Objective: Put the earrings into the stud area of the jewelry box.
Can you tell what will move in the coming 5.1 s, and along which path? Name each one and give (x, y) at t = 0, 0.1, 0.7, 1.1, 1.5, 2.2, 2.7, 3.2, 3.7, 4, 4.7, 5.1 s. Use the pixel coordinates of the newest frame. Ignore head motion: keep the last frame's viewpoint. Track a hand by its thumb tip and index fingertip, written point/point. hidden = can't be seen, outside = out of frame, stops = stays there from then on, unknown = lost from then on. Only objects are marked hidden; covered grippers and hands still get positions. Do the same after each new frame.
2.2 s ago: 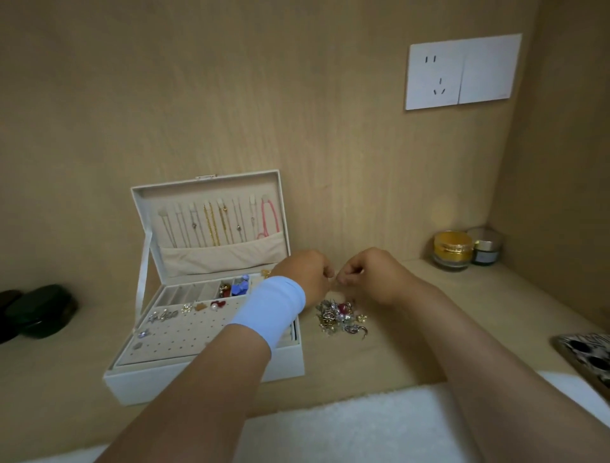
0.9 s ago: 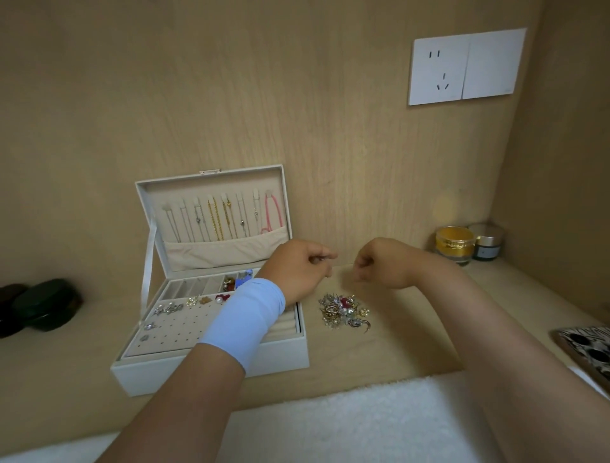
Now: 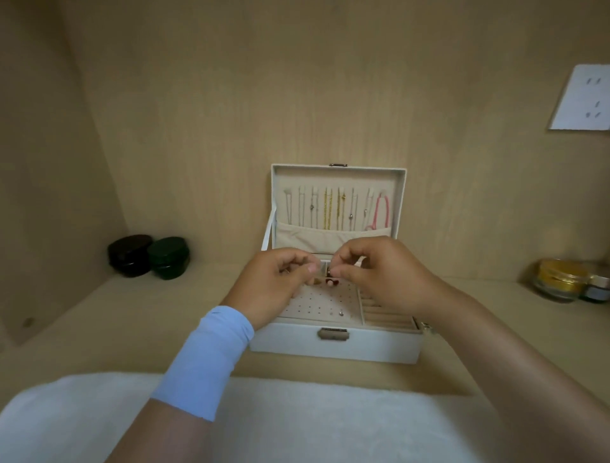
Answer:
tiny silver stud earring: (330, 271) (329, 287) (337, 309) stops
silver crystal earring: hidden hidden hidden (320, 270) (318, 278) (289, 248) (275, 283) (277, 290) (281, 294) stops
red bow pearl earring: (443, 312) (443, 312) (443, 312) (443, 312) (443, 312) (443, 312) (443, 312) (443, 312) (443, 312) (443, 312) (443, 312) (444, 297)
left hand: (314, 265)/(322, 265) (302, 263)/(311, 255) (307, 270)/(308, 260) (320, 282)/(318, 268) (311, 272)/(318, 268) (283, 253)/(289, 257) (265, 287)/(273, 284) (271, 289)/(276, 287) (277, 272)/(286, 269) (369, 265)/(378, 264) (435, 286)/(441, 290) (442, 295)/(446, 292)
right hand: (330, 270)/(330, 273) (331, 292)/(330, 294) (339, 304)/(336, 309) (334, 281)/(323, 266) (320, 277)/(317, 271) (291, 239)/(289, 239) (278, 283)/(281, 284) (277, 288)/(278, 295) (323, 251)/(319, 260) (424, 266)/(420, 270) (440, 294)/(446, 300) (450, 297)/(447, 296)

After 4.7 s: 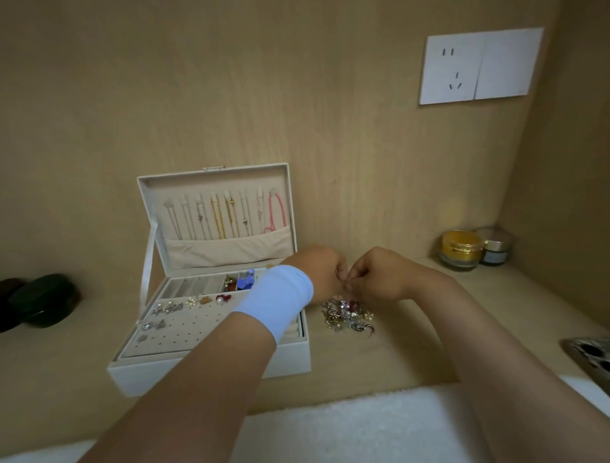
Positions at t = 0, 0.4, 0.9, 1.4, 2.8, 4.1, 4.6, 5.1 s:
gold flower earring: hidden hidden hidden (361, 304) (187, 259) (183, 304) stops
red bow pearl earring: (353, 305) (350, 290) hidden hidden hidden hidden hidden hidden
left hand: (337, 281)/(344, 284) (344, 289)/(348, 285) (343, 269)/(349, 263) (327, 257)/(337, 267) (181, 260)/(183, 267) (165, 289)/(165, 290) (161, 287)/(160, 289) (152, 270)/(152, 279)
right hand: (346, 287)/(350, 294) (354, 289)/(351, 289) (367, 290)/(363, 288) (361, 299)/(359, 299) (187, 271)/(187, 257) (181, 304)/(183, 301) (177, 309)/(181, 307) (186, 304)/(181, 306)

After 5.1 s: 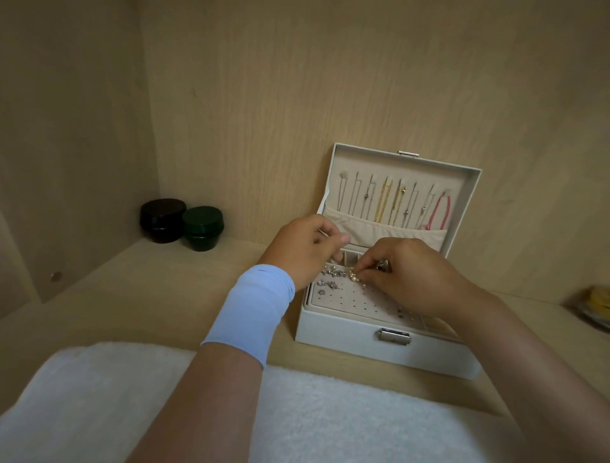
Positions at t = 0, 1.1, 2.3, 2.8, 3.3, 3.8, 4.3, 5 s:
red bow pearl earring: hidden (382, 229) (389, 273) (390, 276) (388, 277) (388, 278) (385, 282) (390, 285)
left hand: (346, 233)/(342, 242) (377, 223)/(386, 214) (383, 275)/(387, 274) (383, 276)/(388, 274) (378, 276)/(385, 276) (374, 276)/(386, 274) (374, 276)/(384, 273) (391, 279)/(396, 274)
right hand: (357, 273)/(353, 274) (392, 220)/(390, 226) (391, 274)/(390, 268) (396, 276)/(391, 272) (392, 279)/(391, 276) (392, 285)/(390, 283) (389, 286)/(383, 285) (410, 268)/(405, 272)

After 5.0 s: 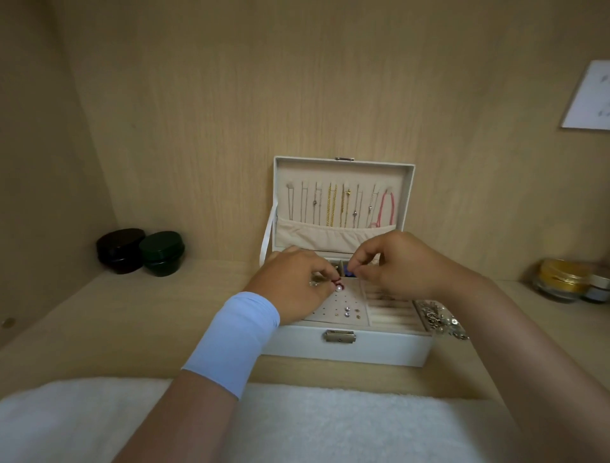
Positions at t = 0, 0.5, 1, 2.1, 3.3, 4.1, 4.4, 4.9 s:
red gem stud earring: hidden hidden hidden (445, 251) (291, 283) (292, 288) (291, 288) (286, 294)
left hand: (337, 280)/(342, 275) (449, 263)/(456, 263) (436, 297)/(439, 294) (446, 259)/(442, 258) (265, 254)/(281, 252) (264, 251)/(278, 250) (271, 256)/(283, 254) (270, 258)/(281, 253)
right hand: (354, 267)/(350, 272) (479, 289)/(462, 285) (473, 305)/(454, 298) (451, 257)/(446, 248) (294, 281)/(288, 282) (295, 284)/(296, 289) (291, 286)/(296, 288) (287, 293)/(290, 295)

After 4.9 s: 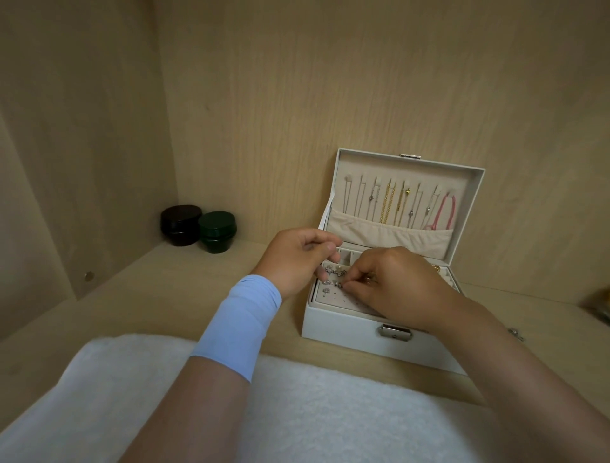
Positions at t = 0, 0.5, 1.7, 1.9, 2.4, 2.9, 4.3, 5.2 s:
small ring-shaped stud earring: hidden (368, 244) (354, 280) (357, 288) stops
small sparkly stud earring: hidden hidden hidden hidden hidden (526, 336) (534, 309) (390, 268)
silver rhinestone earring: hidden hidden hidden hidden hidden (509, 322) (533, 283) hidden
left hand: (330, 246)/(341, 243) (366, 244)/(362, 232) (349, 283)/(352, 277) (355, 276)/(356, 272) (502, 280)/(511, 284) (497, 325)/(504, 320) (519, 290)/(527, 281) (344, 248)/(350, 243)
right hand: (344, 283)/(345, 285) (374, 249)/(364, 237) (361, 280)/(355, 283) (379, 263)/(374, 267) (532, 313)/(512, 305) (521, 339)/(512, 330) (532, 315)/(530, 314) (384, 270)/(387, 270)

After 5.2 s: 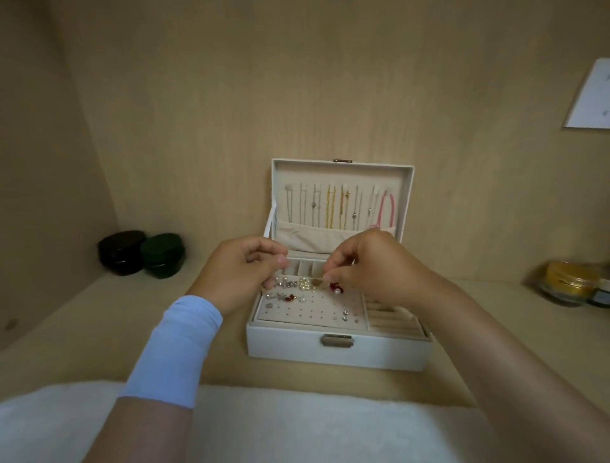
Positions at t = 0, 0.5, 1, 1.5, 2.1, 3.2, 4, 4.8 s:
small sparkly stud earring: (323, 278) (308, 298) (313, 303) (313, 303) (313, 303) (313, 303) (313, 303) hidden
silver rhinestone earring: hidden hidden (296, 265) (303, 251) (282, 287) (277, 305) stops
left hand: (281, 261)/(287, 256) (285, 260)/(290, 256) (293, 278)/(296, 249) (301, 256)/(300, 243) (271, 288)/(278, 285) (282, 285)/(287, 283) (438, 286)/(437, 288) (423, 252)/(421, 263)
right hand: (323, 278)/(324, 278) (306, 293)/(309, 293) (309, 275)/(300, 256) (306, 259)/(297, 247) (285, 291)/(282, 285) (350, 254)/(343, 257) (435, 303)/(431, 302) (422, 299)/(424, 303)

